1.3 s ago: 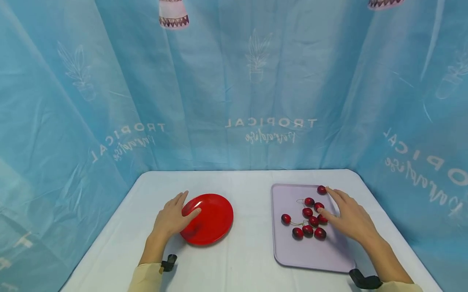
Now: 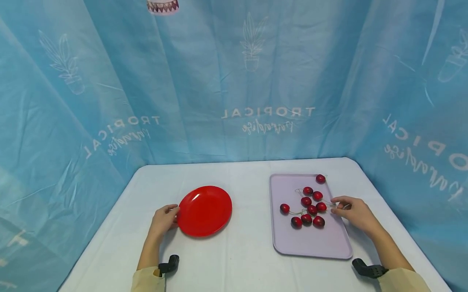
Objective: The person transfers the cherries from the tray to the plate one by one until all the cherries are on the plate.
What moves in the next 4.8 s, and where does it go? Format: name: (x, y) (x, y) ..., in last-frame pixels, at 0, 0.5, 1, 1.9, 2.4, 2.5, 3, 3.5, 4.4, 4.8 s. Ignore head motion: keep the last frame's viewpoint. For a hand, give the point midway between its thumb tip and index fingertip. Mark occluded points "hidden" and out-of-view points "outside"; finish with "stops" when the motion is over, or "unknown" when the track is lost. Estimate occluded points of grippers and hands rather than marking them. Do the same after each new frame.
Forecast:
pair of red cherries: (320, 202) (319, 202) (322, 198) (317, 196) (307, 195) (305, 195) (289, 198) (266, 200) (232, 204) (224, 204)
right hand: (333, 206) (334, 207) (334, 203) (329, 193) (318, 193) (316, 193) (300, 195) (275, 196) (240, 198) (232, 199)

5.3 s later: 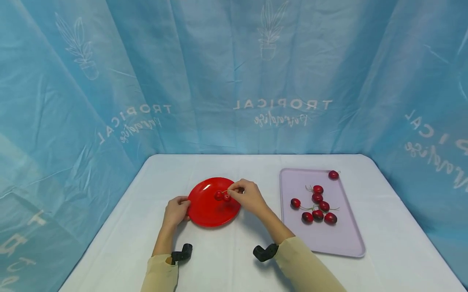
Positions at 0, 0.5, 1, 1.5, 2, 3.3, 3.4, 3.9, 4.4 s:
pair of red cherries: (222, 196) (214, 199) stops
right hand: (230, 192) (222, 196) (220, 203) (222, 203) (239, 198) (287, 194) (294, 190) (317, 188) (325, 189)

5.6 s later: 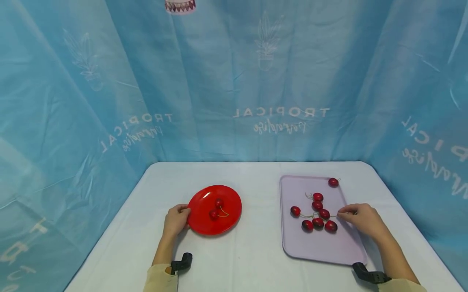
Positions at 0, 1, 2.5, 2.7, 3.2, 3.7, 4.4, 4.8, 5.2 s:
dark red cherry: (324, 214) (323, 209) (303, 203) (298, 204) (283, 205) (275, 209) (253, 210) (242, 212) (228, 217)
right hand: (341, 215) (341, 209) (320, 201) (315, 201) (299, 201) (290, 204) (268, 205) (256, 206) (242, 211)

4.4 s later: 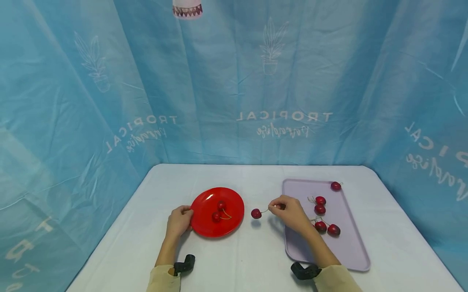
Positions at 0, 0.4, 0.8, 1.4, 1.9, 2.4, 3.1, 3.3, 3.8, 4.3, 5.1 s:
dark red cherry: (256, 213) (244, 215) (231, 219) (221, 224) stops
right hand: (271, 208) (259, 209) (245, 214) (238, 224) (248, 220) (262, 221) (301, 203) (306, 199) (311, 201) (310, 201) (313, 203)

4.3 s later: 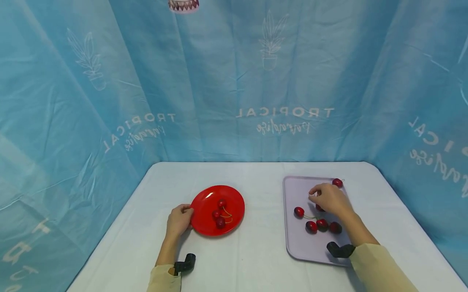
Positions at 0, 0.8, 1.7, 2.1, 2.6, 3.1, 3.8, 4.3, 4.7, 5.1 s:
dark red cherry: hidden hidden (308, 197) (300, 198) (290, 202) (276, 207) (256, 212) (244, 214) (234, 216) (229, 217)
right hand: (311, 198) (314, 200) (308, 192) (301, 192) (290, 196) (276, 201) (255, 206) (242, 206) (236, 209) (238, 213)

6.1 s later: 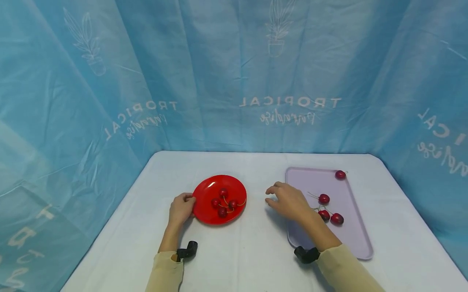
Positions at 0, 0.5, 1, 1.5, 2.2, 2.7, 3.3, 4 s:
dark red cherry: (324, 199) (324, 199) hidden hidden hidden hidden (313, 194) (306, 193)
right hand: (267, 198) (286, 191) (302, 189) (309, 192) (310, 196) (310, 195) (308, 187) (305, 184)

